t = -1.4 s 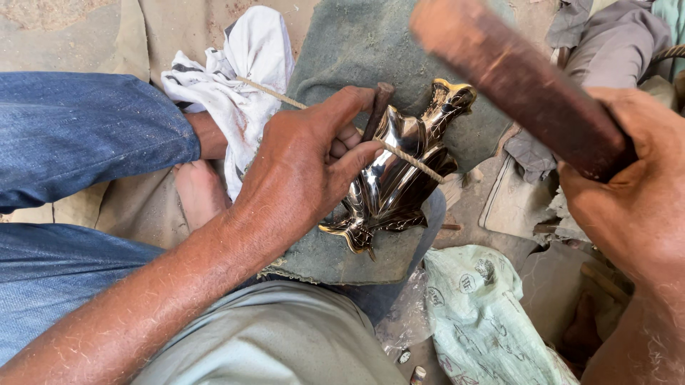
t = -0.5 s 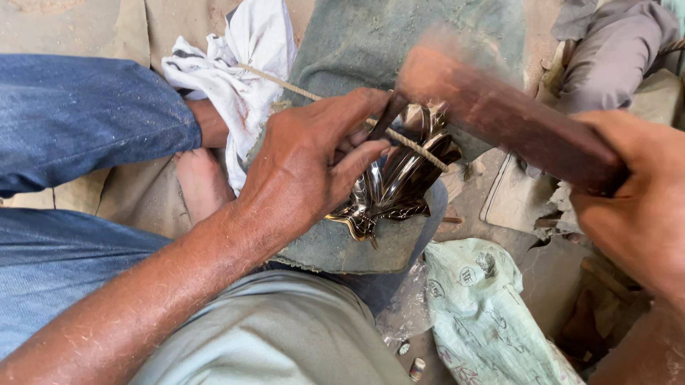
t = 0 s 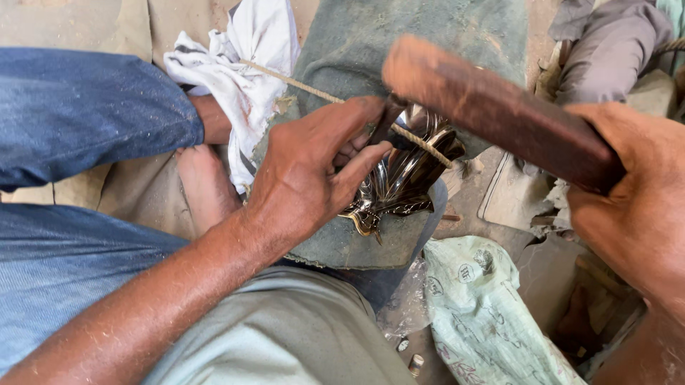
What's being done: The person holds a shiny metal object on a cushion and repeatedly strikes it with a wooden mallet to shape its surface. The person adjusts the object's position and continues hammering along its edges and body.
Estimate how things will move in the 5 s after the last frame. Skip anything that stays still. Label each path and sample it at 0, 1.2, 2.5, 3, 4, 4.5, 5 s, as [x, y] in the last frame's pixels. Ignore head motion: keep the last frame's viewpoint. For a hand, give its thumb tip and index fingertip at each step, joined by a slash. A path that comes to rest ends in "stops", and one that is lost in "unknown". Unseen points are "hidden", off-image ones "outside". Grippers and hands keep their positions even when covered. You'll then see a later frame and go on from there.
wooden mallet stick: [505, 112] [555, 72] [364, 101] [579, 95] [443, 318] [443, 318] hidden
small metal chisel: [385, 122] [374, 124] [328, 148] [294, 141] [391, 201] [361, 148] [345, 156]
shiny metal vase: [401, 169] [401, 169] [401, 169] [401, 169] [401, 169] [413, 160] [420, 158]
thin beige rope: [398, 130] [398, 130] [398, 130] [398, 130] [398, 130] [401, 168] [392, 179]
left hand: [386, 149]/[383, 103] [379, 161]/[368, 121] [349, 167]/[327, 149] [328, 156]/[311, 145] [399, 206]/[405, 193] [388, 169]/[391, 117] [382, 179]/[370, 151]
right hand: [577, 181]/[551, 125] [599, 189]/[567, 135] [542, 135]/[492, 52] [560, 143]/[598, 85] [424, 255]/[433, 237] [431, 200]/[438, 189] [407, 231]/[434, 203]

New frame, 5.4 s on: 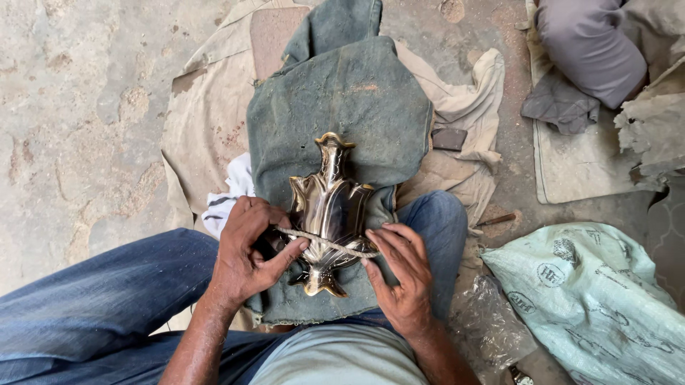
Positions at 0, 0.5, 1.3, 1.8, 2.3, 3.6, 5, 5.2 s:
wooden mallet stick: hidden hidden hidden [434, 303] [451, 290] [549, 197] [458, 135] [474, 163]
small metal chisel: [268, 241] [267, 240] [250, 213] [263, 188] [316, 185] [375, 168] [359, 170] [378, 171]
left hand: [306, 245]/[286, 225] [295, 241]/[283, 222] [263, 213]/[269, 199] [280, 197]/[280, 172] [324, 209]/[317, 176] [365, 193]/[381, 154] [356, 193]/[354, 161] [357, 199]/[373, 158]
right hand: [363, 262]/[370, 234] [366, 264]/[377, 237] [418, 253]/[423, 228] [438, 341]/[443, 294] [454, 328]/[458, 277] [457, 245]/[476, 216] [497, 190]/[499, 157] [490, 222]/[498, 196]

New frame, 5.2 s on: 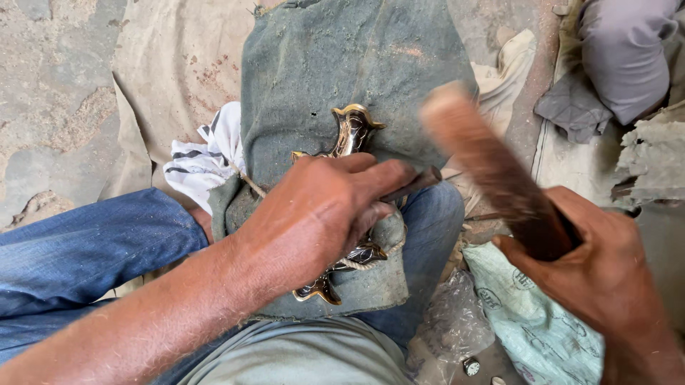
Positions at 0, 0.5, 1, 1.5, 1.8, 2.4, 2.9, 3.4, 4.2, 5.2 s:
wooden mallet stick: [501, 176] [537, 284] [488, 323] [504, 277] [496, 309] [571, 255] [484, 90] [586, 101] [527, 243] [540, 172]
small metal chisel: [415, 184] [425, 226] [416, 265] [426, 235] [424, 252] [412, 187] [372, 168] [344, 169] [433, 203] [435, 184]
left hand: [380, 213]/[412, 167] [388, 210]/[445, 214] [391, 237]/[432, 255] [403, 218]/[446, 228] [408, 224]/[441, 247] [372, 202]/[421, 170] [362, 195]/[373, 153] [348, 201]/[338, 157] [409, 218]/[462, 192] [388, 183]/[446, 168]
right hand: [507, 248]/[523, 222] [442, 294]/[459, 291] [418, 295]/[448, 297] [420, 299]/[448, 282] [428, 294]/[449, 299] [487, 248]/[523, 226] [467, 183]/[472, 93] [476, 109]/[506, 73] [441, 301]/[473, 270] [469, 248]/[501, 228]

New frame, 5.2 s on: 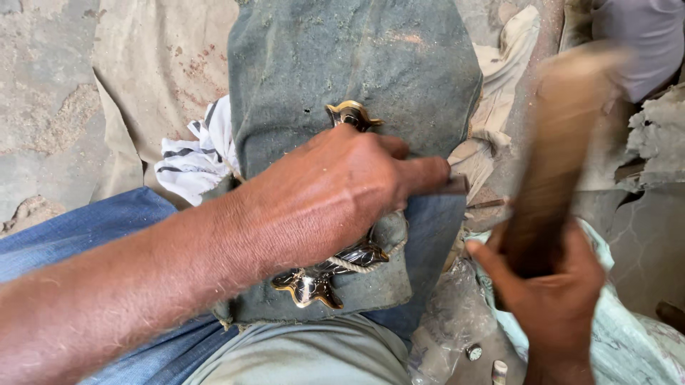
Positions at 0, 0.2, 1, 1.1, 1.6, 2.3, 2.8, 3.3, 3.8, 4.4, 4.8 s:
wooden mallet stick: [551, 166] [500, 156] [667, 218] [667, 153] [481, 81] [585, 146] [576, 272] [580, 297] [514, 123] [584, 124] [639, 211]
small metal chisel: [444, 186] [426, 169] [353, 164] [355, 167] [372, 162] [438, 186] [443, 234] [421, 187] [363, 184] [408, 180] [426, 192]
left hand: [394, 186]/[455, 168] [386, 192]/[423, 151] [378, 193]/[342, 181] [379, 195]/[343, 181] [385, 197]/[365, 170] [407, 209]/[439, 165] [414, 234]/[452, 223] [421, 212]/[425, 189] [383, 213]/[347, 197] [400, 216]/[400, 180] [409, 227]/[424, 187]
right hand: [477, 245]/[510, 224] [504, 230]/[538, 179] [604, 183]/[631, 163] [583, 171]/[604, 138] [572, 171]/[544, 109] [514, 240]/[530, 230] [450, 274]/[470, 269] [455, 275]/[482, 273] [588, 199]/[610, 161] [539, 223]/[546, 181] [536, 243]/[567, 206]

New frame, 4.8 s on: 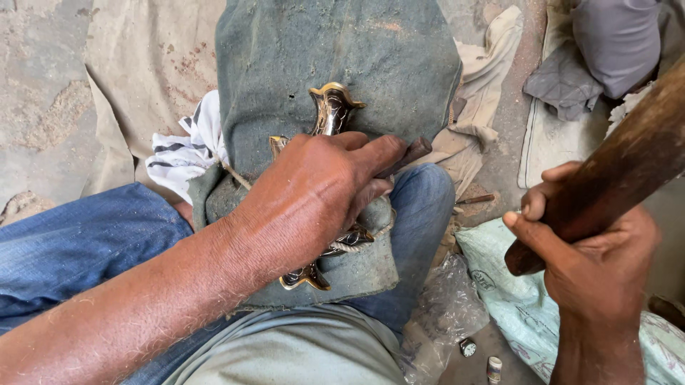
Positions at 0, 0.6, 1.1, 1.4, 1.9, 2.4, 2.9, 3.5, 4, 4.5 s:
wooden mallet stick: [610, 176] [478, 203] [476, 245] [529, 304] [522, 193] [467, 58] [439, 90] [503, 223] [478, 256] [566, 207]
small metal chisel: [405, 159] [432, 190] [420, 227] [418, 241] [338, 125] [329, 128] [351, 130] [419, 178] [417, 195] [396, 146]
left hand: [389, 194]/[403, 155] [391, 182]/[431, 175] [399, 207]/[431, 223] [396, 214]/[405, 226] [354, 166]/[330, 132] [348, 163]/[313, 150] [359, 160]/[340, 130] [386, 195]/[435, 163] [391, 179]/[429, 183] [375, 175]/[410, 124]
right hand: [516, 215]/[544, 177] [456, 261]/[470, 245] [428, 266]/[446, 260] [431, 272]/[452, 273] [434, 244]/[453, 229] [554, 135]/[561, 84] [532, 145]/[515, 97] [432, 274]/[459, 249] [421, 287]/[442, 273] [496, 230]/[557, 195]

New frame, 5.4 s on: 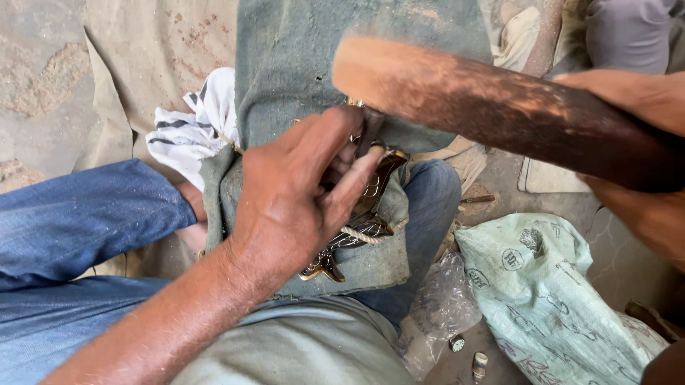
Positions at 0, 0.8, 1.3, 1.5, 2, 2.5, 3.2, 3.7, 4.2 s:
wooden mallet stick: [503, 112] [609, 87] [491, 271] [486, 278] [486, 309] [572, 249] [513, 132] [490, 194] [418, 219]
small metal chisel: [368, 134] [351, 130] [449, 189] [447, 204] [447, 235] [405, 129] [401, 132] [276, 134] hidden
left hand: [377, 156]/[365, 122] [398, 156]/[375, 99] [415, 207]/[458, 178] [418, 208]/[449, 192] [432, 202]/[427, 207] [397, 169]/[381, 142] [389, 170]/[376, 146] [326, 178]/[302, 158] [334, 327]/[353, 315]
right hand: [555, 130]/[576, 109] [571, 160]/[609, 100] [414, 303]/[444, 276] [419, 301]/[451, 280] [409, 301]/[422, 303] [506, 255]/[567, 215] [541, 176]/[549, 133] [452, 227]/[467, 213] [398, 231]/[407, 214]

